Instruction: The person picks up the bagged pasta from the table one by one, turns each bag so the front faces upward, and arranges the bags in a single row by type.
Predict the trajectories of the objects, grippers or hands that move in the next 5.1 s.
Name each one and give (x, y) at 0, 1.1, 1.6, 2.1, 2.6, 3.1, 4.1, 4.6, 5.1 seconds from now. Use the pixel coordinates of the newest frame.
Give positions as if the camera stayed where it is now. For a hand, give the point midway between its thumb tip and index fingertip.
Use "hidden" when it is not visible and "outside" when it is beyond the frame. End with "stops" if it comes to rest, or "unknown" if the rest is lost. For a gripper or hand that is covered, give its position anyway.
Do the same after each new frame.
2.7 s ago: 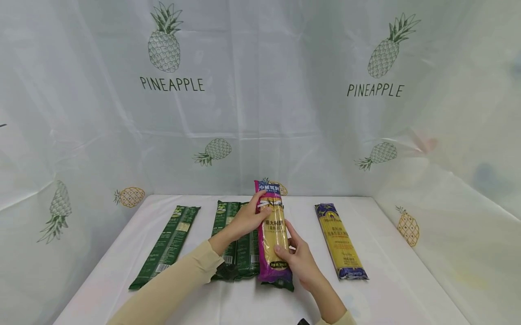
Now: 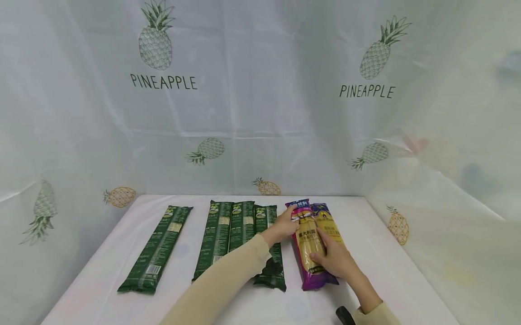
left hand: (300, 218) (300, 216) (299, 214) (297, 215) (295, 216) (292, 225) (261, 218) (263, 219) (266, 217)
right hand: (317, 245) (314, 244) (315, 242) (314, 243) (316, 245) (304, 252) (279, 257) (271, 258) (274, 257)

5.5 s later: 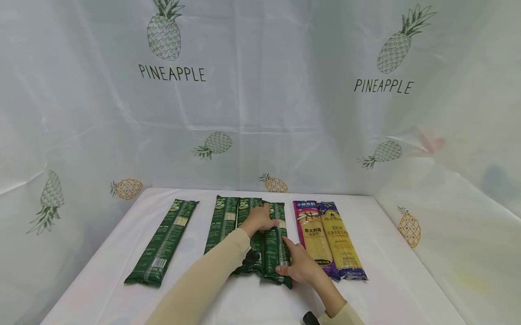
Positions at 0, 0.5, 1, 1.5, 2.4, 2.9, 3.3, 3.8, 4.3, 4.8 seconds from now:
green Olivoila spaghetti bag: (276, 243) (276, 242) (273, 236) (266, 234) (266, 235) (266, 235) (268, 233) stops
left hand: (275, 215) (274, 214) (268, 204) (261, 200) (266, 206) (267, 206) (265, 203) (266, 206) stops
right hand: (280, 256) (281, 256) (276, 251) (280, 248) (275, 249) (274, 248) (280, 241) (279, 243) stops

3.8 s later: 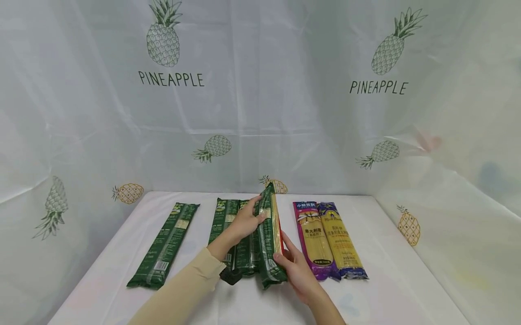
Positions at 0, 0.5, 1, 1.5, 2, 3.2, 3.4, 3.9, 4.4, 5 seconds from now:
right hand: (279, 243) (277, 245) (276, 244) (281, 243) (279, 244) (275, 246) (280, 244) (278, 250) (280, 250) (288, 249)

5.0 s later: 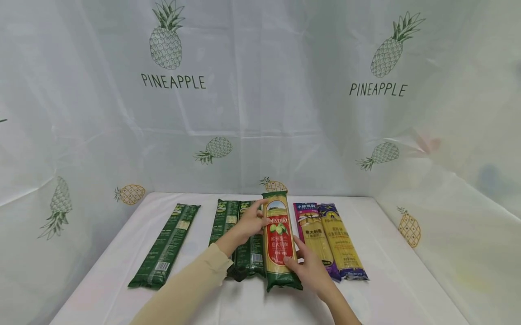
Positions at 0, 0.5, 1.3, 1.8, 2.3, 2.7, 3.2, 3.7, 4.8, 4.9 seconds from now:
green Olivoila spaghetti bag: (278, 239) (289, 233) (288, 237) stops
left hand: (271, 211) (282, 209) (282, 215) (283, 217) (285, 217) (287, 218) (286, 219) (283, 218) (247, 211) (245, 211)
right hand: (289, 249) (300, 243) (296, 246) (296, 247) (297, 248) (297, 248) (298, 250) (297, 249) (284, 248) (278, 248)

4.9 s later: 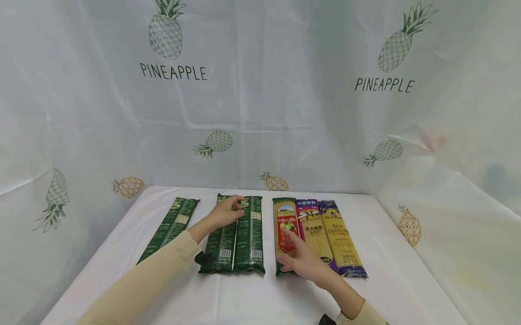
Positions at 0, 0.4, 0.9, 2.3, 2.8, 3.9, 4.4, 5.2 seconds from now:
green Olivoila spaghetti bag: (249, 234) (249, 234) (248, 234) (254, 234) (259, 237) (263, 235) stops
left hand: (245, 207) (243, 207) (244, 209) (253, 206) (258, 203) stops
right hand: (279, 245) (260, 246) (253, 248) (258, 249) (269, 251) (271, 253) (269, 254) (275, 246)

